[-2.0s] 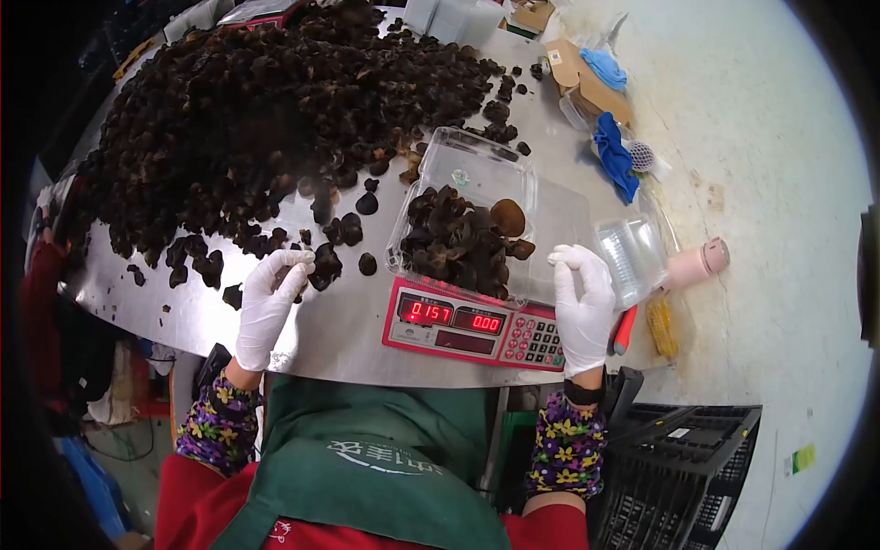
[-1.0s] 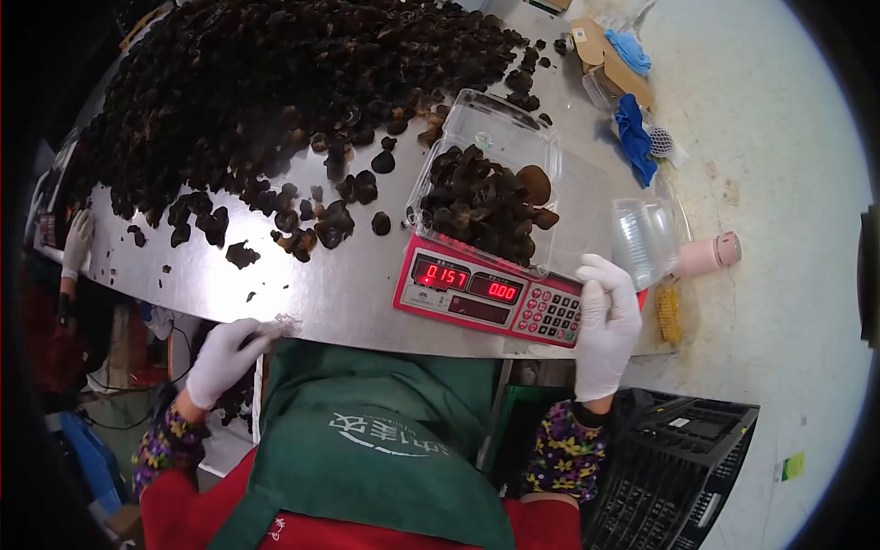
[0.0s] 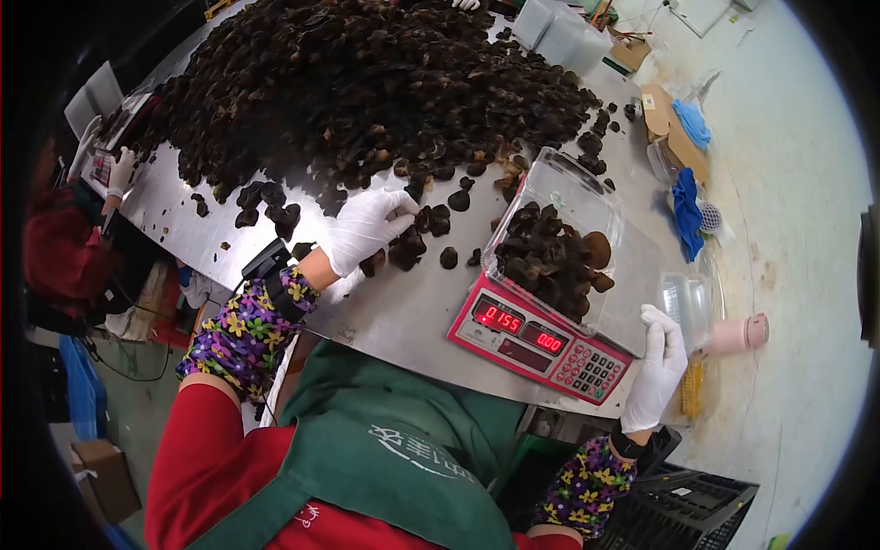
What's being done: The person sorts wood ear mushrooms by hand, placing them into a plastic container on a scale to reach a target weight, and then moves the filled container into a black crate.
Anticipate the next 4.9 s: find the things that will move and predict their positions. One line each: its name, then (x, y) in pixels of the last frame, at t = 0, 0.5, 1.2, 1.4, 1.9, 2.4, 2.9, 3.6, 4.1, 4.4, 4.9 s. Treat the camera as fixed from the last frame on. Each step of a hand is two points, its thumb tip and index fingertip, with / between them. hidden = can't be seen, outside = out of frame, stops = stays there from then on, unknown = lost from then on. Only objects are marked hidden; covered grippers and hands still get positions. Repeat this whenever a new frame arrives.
clear plastic clamshell container: (555, 241) (555, 241) (555, 241) (555, 241) (558, 246) (560, 246) (560, 263) (556, 266) (552, 292) (566, 307) outside
left hand: (411, 223)/(412, 213) (447, 209)/(462, 189) (479, 208)/(489, 199) (469, 224)/(476, 209) (493, 255)/(499, 234) (492, 255)/(499, 231) (483, 210)/(499, 239) (490, 258)/(494, 251) (489, 283)/(484, 275) (495, 317)/(498, 308) (567, 457)/(580, 443)
right hand: (654, 326)/(646, 318) (651, 331)/(646, 321) (654, 322)/(647, 315) (642, 302)/(636, 294) (601, 306)/(606, 295) (663, 226)/(625, 215) (621, 298)/(628, 273) (609, 318)/(606, 300) (580, 363)/(588, 337) (588, 384)/(598, 369) unknown

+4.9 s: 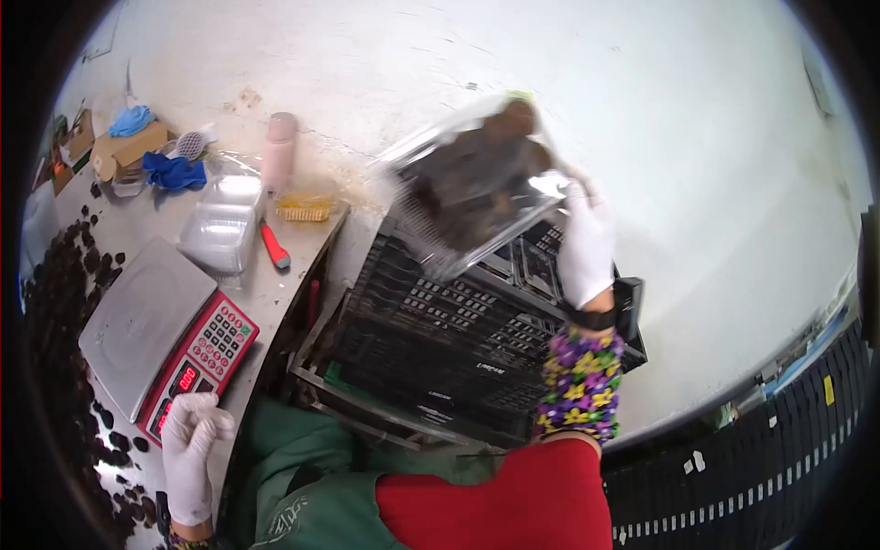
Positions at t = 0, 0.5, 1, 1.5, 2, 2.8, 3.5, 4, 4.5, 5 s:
clear plastic clamshell container: (470, 186) (436, 227) hidden hidden hidden hidden hidden hidden hidden hidden
clear plastic clamshell container: hidden hidden hidden hidden hidden (216, 210) (117, 346) (126, 355) stops
small bunch of brown wood ear mushrooms: hidden hidden (145, 513) (145, 513) (159, 507) (171, 516) (134, 369) (121, 384) stops
handful of dark wood ear mushrooms: hidden hidden (119, 450) (119, 450) (119, 450) (119, 450) (119, 450) (118, 439) (118, 427) (145, 427)
left hand: (215, 420)/(212, 402) (189, 442)/(193, 428) (186, 493)/(181, 484) (169, 531)/(153, 524) (169, 509)/(143, 499) (174, 513)/(162, 506) (136, 381)/(119, 359) (130, 428)/(98, 409) (118, 424)/(112, 426) (153, 437)/(144, 429)
right hand: (558, 184)/(542, 168) (480, 238)/(467, 232) (439, 185)/(445, 162) (228, 205)/(229, 190) (233, 238)/(237, 232) (229, 237)/(237, 224) (174, 387)/(164, 372) (184, 365)/(172, 359) (184, 364)/(171, 363) (173, 369)/(164, 369)

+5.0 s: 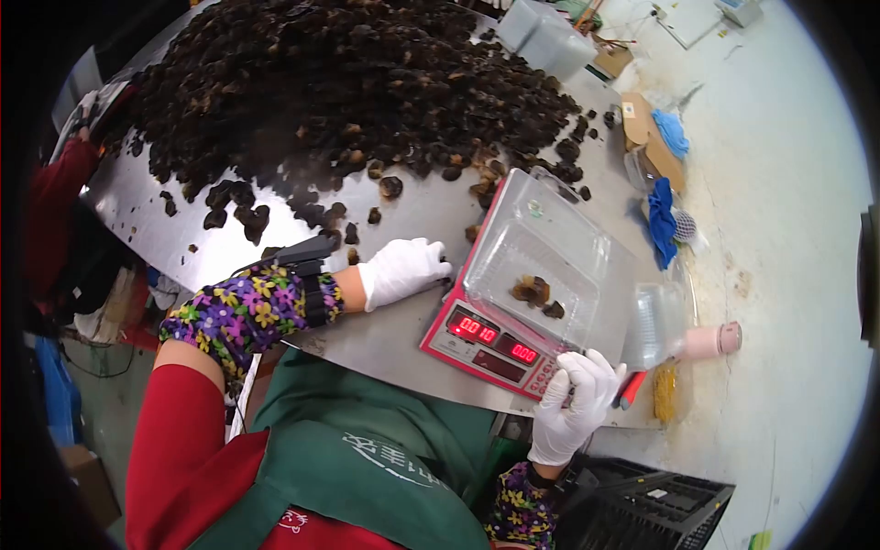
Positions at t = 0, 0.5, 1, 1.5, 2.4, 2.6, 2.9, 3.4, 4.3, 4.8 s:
handful of dark wood ear mushrooms: (443, 269) (577, 256) (509, 275) hidden hidden hidden hidden hidden hidden hidden
handful of dark wood ear mushrooms: hidden hidden hidden hidden hidden hidden hidden (312, 197) (328, 206) (560, 291)
left hand: (434, 283)/(441, 270) (569, 270)/(574, 253) (450, 228)/(456, 210) (377, 249)/(382, 239) (290, 193)/(289, 178) (298, 209)/(294, 201) (282, 172)/(279, 182) (319, 201)/(312, 200) (328, 217)/(326, 203) (563, 300)/(569, 281)
right hand: (562, 370)/(564, 361) (559, 371)/(559, 360) (490, 376)/(487, 364) (351, 363)/(345, 354) (354, 359)/(350, 348) (355, 358)/(351, 349) (355, 359)/(350, 348) (355, 358)/(351, 347) (354, 358)/(352, 349) (356, 360)/(359, 353)

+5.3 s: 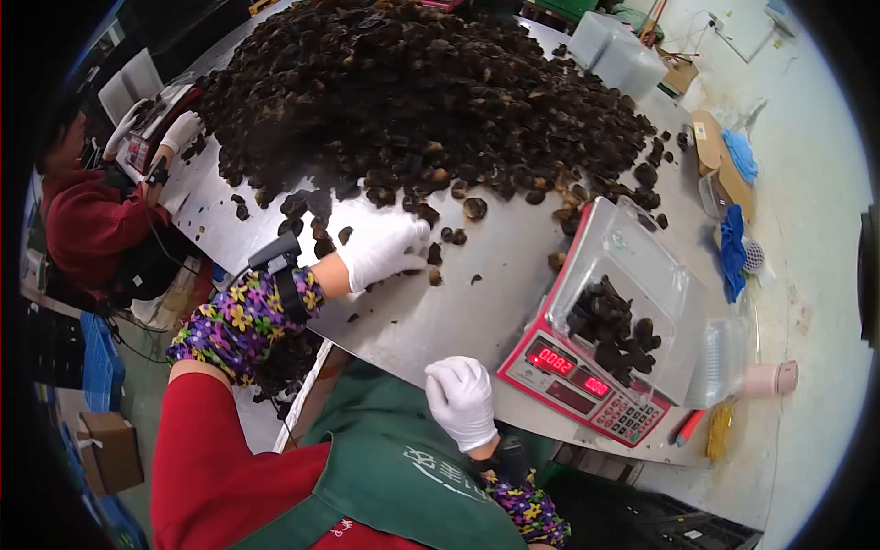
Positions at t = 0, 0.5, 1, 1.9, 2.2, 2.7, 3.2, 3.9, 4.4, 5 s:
handful of dark wood ear mushrooms: hidden hidden hidden hidden (516, 200) (492, 170) (630, 315) (612, 317) hidden hidden
left hand: (425, 258)/(420, 245) (427, 221)/(435, 203) (467, 216)/(479, 204) (552, 198)/(555, 163) (509, 208)/(509, 196) (505, 147)/(512, 163) (647, 341)/(657, 321) (456, 235)/(475, 204) (483, 203)/(486, 173) (508, 225)/(508, 195)

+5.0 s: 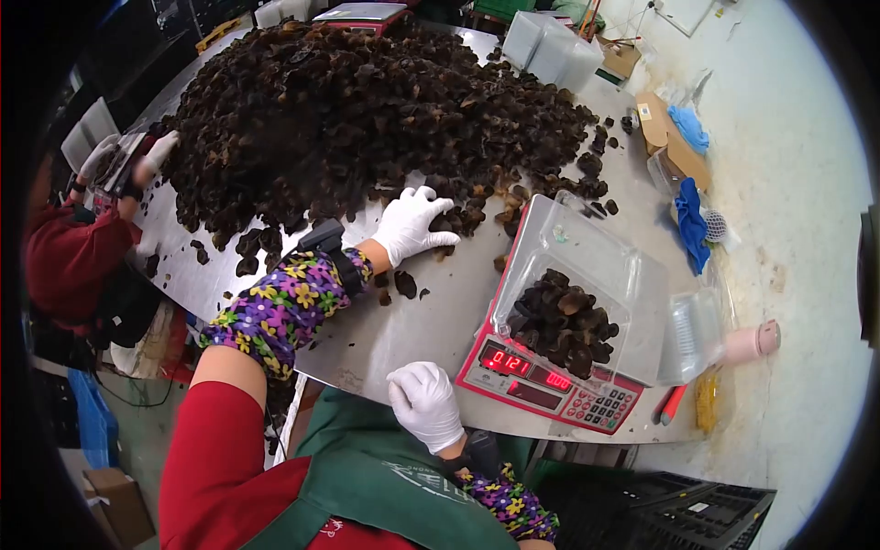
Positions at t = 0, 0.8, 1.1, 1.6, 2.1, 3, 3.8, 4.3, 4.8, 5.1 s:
handful of dark wood ear mushrooms: hidden hidden hidden hidden hidden hidden (440, 193) (579, 274) (592, 308) hidden
left hand: (450, 235)/(447, 206) (588, 349)/(620, 322) (577, 311)/(602, 266) (441, 306)/(449, 295) (417, 253)/(418, 239) (422, 201)/(421, 190) (437, 202)/(439, 193) (582, 286)/(598, 282) (586, 328)/(604, 286) (579, 321)/(593, 278)
right hand: (393, 385)/(394, 379) (614, 428)/(620, 425) (656, 426)/(659, 422) (679, 359)/(671, 349) (679, 328)/(670, 315) (677, 369)/(667, 358) (669, 372)/(659, 363) (662, 367)/(656, 358) (615, 353)/(638, 313) (587, 339)/(603, 296)

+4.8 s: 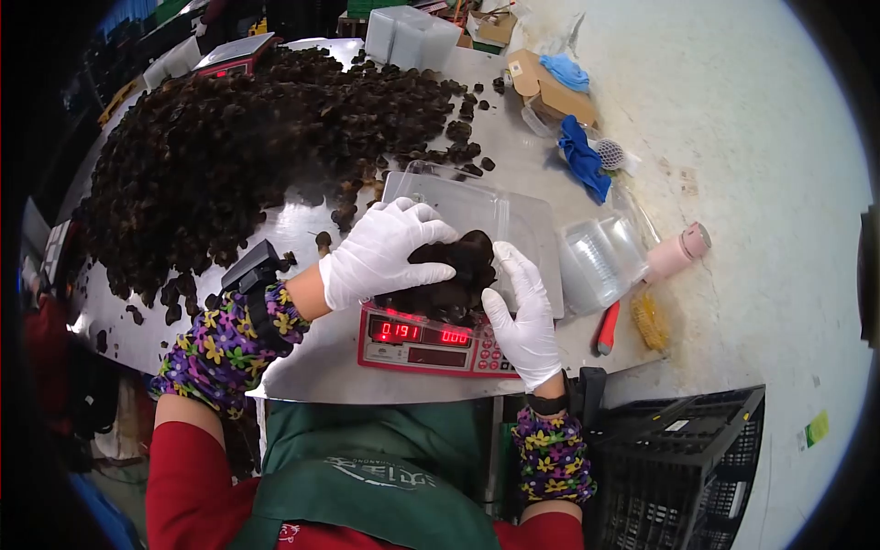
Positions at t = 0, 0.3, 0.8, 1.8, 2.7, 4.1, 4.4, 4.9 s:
clear plastic clamshell container: (443, 250) (443, 250) (443, 250) (443, 250) (443, 277) (679, 519) hidden hidden
left hand: (445, 276)/(453, 232) (432, 270)/(435, 227) (441, 285)/(440, 235) (309, 250)/(318, 242) (369, 299)/(370, 292) (437, 395)/(451, 388) (390, 391)/(402, 384) (235, 367)/(240, 362)
right hand: (485, 292)/(496, 247) (454, 287)/(456, 242) (464, 268)/(474, 219) (556, 236)/(546, 221) (490, 332)/(489, 329) outside (746, 484)/(753, 458) (591, 281)/(599, 276)

